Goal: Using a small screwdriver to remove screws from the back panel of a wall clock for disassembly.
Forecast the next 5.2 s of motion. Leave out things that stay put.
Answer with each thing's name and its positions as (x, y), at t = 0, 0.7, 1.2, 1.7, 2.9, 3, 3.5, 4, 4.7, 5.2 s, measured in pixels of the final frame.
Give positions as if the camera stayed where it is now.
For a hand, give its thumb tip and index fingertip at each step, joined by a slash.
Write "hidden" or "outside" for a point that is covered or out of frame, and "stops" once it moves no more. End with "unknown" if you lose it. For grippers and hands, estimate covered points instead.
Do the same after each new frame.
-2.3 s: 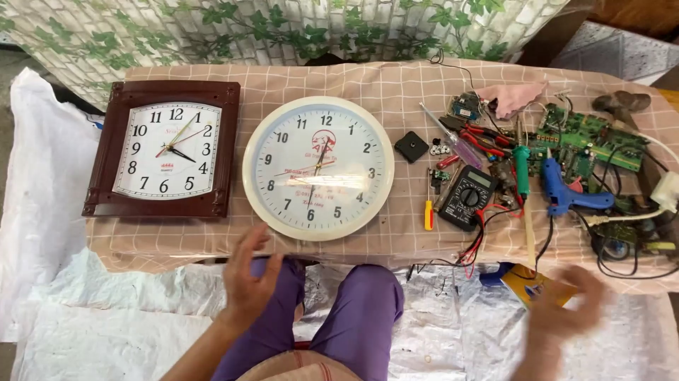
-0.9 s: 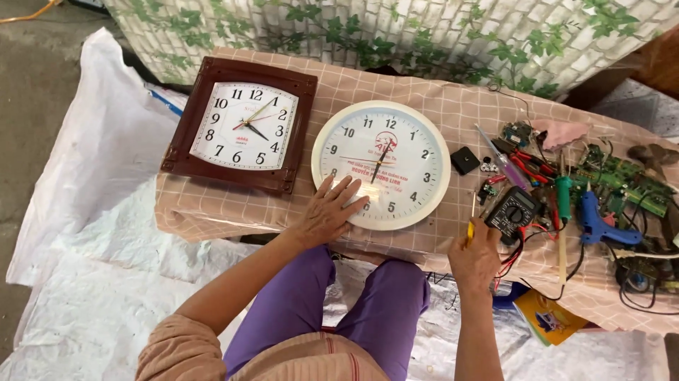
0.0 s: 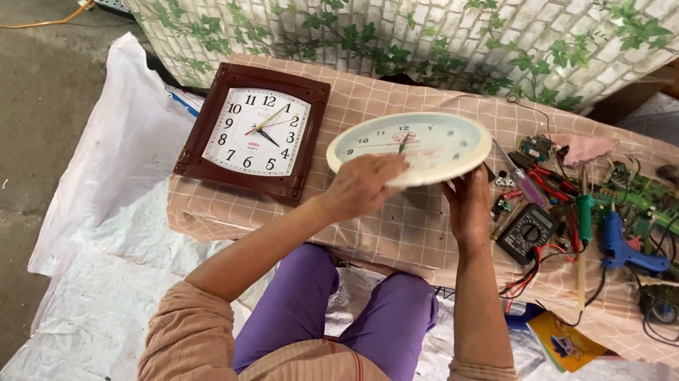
round white wall clock with black back: (410, 149) (411, 167) (412, 195) (415, 195) (392, 213) (387, 212) (387, 210) (383, 204) (388, 205) (380, 213)
purple-handled screwdriver: (521, 178) (521, 178) (521, 178) (521, 178) (521, 178) (521, 178) (521, 178) (521, 178) (539, 223) (388, 296)
left hand: (399, 186)/(405, 168) (327, 154)/(336, 158) (360, 177)/(353, 168) (370, 168)/(366, 152) (422, 175)/(426, 159) (420, 174)/(423, 154) (350, 241)/(332, 212) (338, 220)/(333, 201) (342, 221)/(340, 204) (344, 236)/(334, 209)
right hand: (481, 173)/(477, 153) (497, 198)/(491, 187) (476, 231)/(475, 227) (458, 247)/(469, 240) (367, 266)/(379, 250) (369, 265)/(372, 252) (380, 262)/(362, 251) (533, 220)/(541, 212) (539, 231)/(546, 217) (416, 315)/(401, 292)

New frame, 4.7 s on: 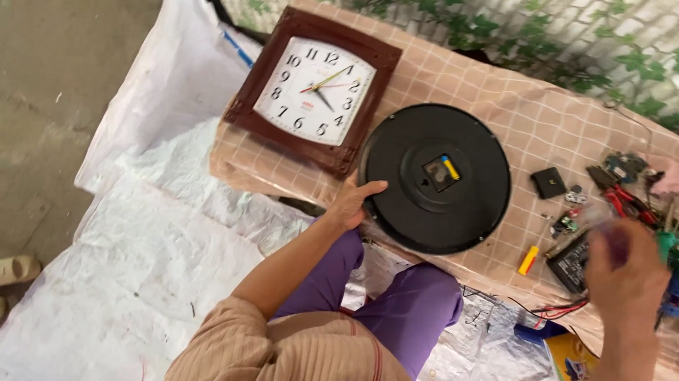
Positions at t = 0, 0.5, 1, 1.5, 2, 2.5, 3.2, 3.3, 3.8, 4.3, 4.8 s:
round white wall clock with black back: (435, 179) (426, 185) (425, 188) (436, 190) (429, 166) (433, 170) stops
purple-handled screwdriver: (605, 231) (417, 273) (414, 269) (421, 274) (433, 267) (452, 271) (454, 269) (456, 268) (454, 260) (453, 255) (454, 252)
left hand: (382, 187)/(382, 168) (382, 202)/(374, 172) (383, 205)/(377, 175) (391, 201)/(397, 192) (396, 199)/(393, 187) (399, 209)/(395, 232) (398, 206)/(387, 240) (397, 214)/(383, 242) (435, 240)/(459, 236) (440, 246)/(450, 249) (441, 245)/(450, 248)
right hand: (599, 238)/(613, 225) (443, 296)/(433, 271) (437, 293)/(429, 265) (440, 288)/(442, 270) (450, 280)/(455, 266) (466, 281)/(473, 267) (467, 278)/(472, 264) (468, 277)/(473, 263) (465, 264)/(470, 252) (464, 261)/(470, 252) (466, 257)/(473, 248)

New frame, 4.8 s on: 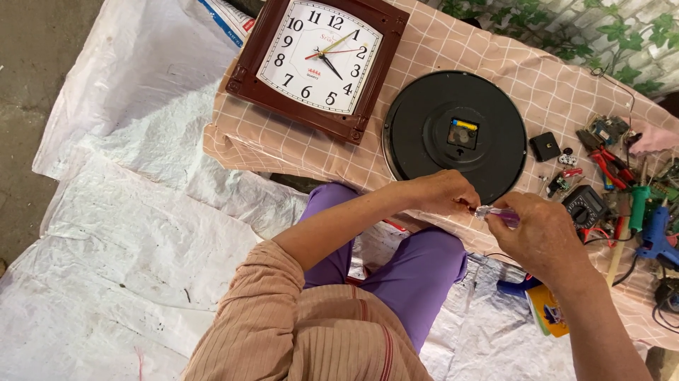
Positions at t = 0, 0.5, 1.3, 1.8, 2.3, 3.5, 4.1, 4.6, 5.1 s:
purple-handled screwdriver: (490, 213) (489, 212) (493, 213) (499, 209) (497, 207) (490, 202) (499, 202) (496, 200) (494, 197)
left hand: (461, 211)/(470, 213) (460, 213)/(470, 214) (463, 219)/(495, 211) (484, 223)/(486, 210) (488, 223)/(486, 209) (479, 222)/(500, 206) (483, 222)/(498, 199) (476, 217)/(489, 207) (481, 220)/(481, 203)
right hand: (495, 218)/(500, 210) (493, 218)/(501, 210) (489, 214)/(504, 204) (493, 209)/(510, 199) (494, 204)/(517, 203) (493, 216)/(496, 185) (496, 208)/(513, 189) (503, 216)/(502, 181) (486, 208)/(511, 181)

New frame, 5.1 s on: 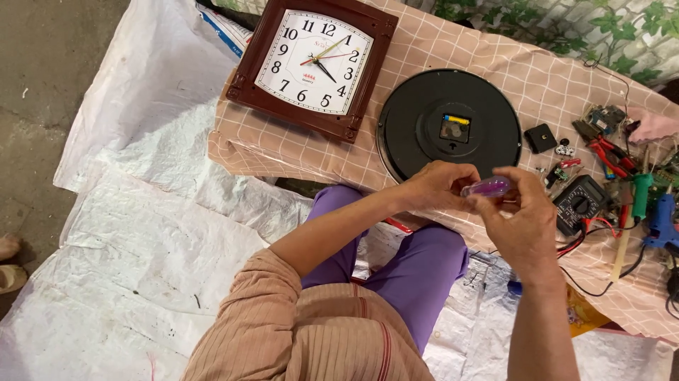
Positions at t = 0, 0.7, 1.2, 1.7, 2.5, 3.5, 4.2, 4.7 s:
purple-handled screwdriver: (483, 188) (482, 196) (484, 194) (481, 195) (481, 198) (484, 203) (485, 200) (491, 202)
left hand: (473, 213)/(473, 196) (468, 212)/(475, 201) (472, 215)/(473, 196) (462, 211)/(479, 199) (466, 213)/(474, 204) (429, 192)/(447, 188) (452, 200)/(457, 195) (457, 198)/(458, 195)
right hand: (475, 200)/(498, 171) (476, 207)/(485, 171) (476, 199)/(495, 180) (475, 205)/(486, 172) (477, 208)/(480, 170) (483, 215)/(488, 173) (474, 210)/(487, 174) (474, 194)/(499, 176)

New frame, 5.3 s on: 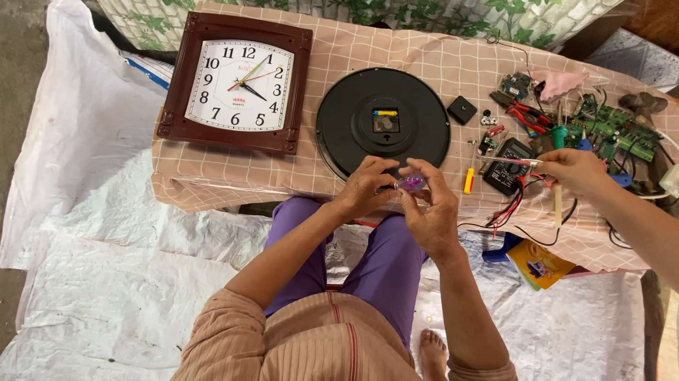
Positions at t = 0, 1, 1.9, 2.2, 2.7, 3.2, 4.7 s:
left hand: (395, 192)/(396, 188) (395, 193)/(394, 187) (385, 194)/(389, 188) (392, 197)/(390, 190) (293, 125)/(289, 108) (273, 125)/(246, 120) (398, 191)/(398, 189)
right hand: (400, 190)/(410, 160) (397, 187)/(413, 162) (396, 202)/(396, 172) (396, 201)/(396, 169) (402, 196)/(407, 174) (403, 197)/(408, 175) (404, 182)/(410, 156)

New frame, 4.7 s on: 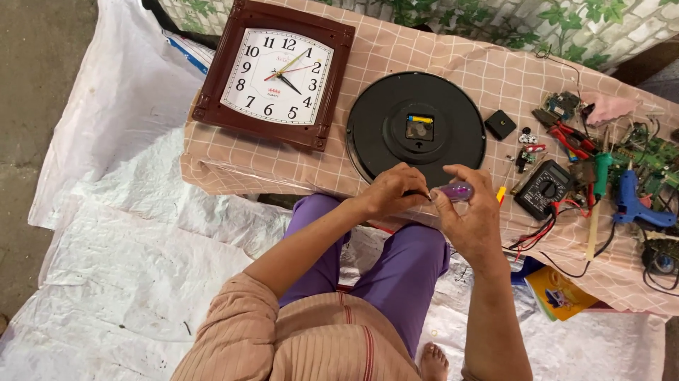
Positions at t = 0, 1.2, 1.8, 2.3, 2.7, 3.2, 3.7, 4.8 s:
right hand: (436, 192)/(445, 167) (441, 190)/(457, 153) (437, 193)/(447, 157) (434, 204)/(436, 160) (433, 204)/(434, 163) (432, 199)/(447, 163) stops

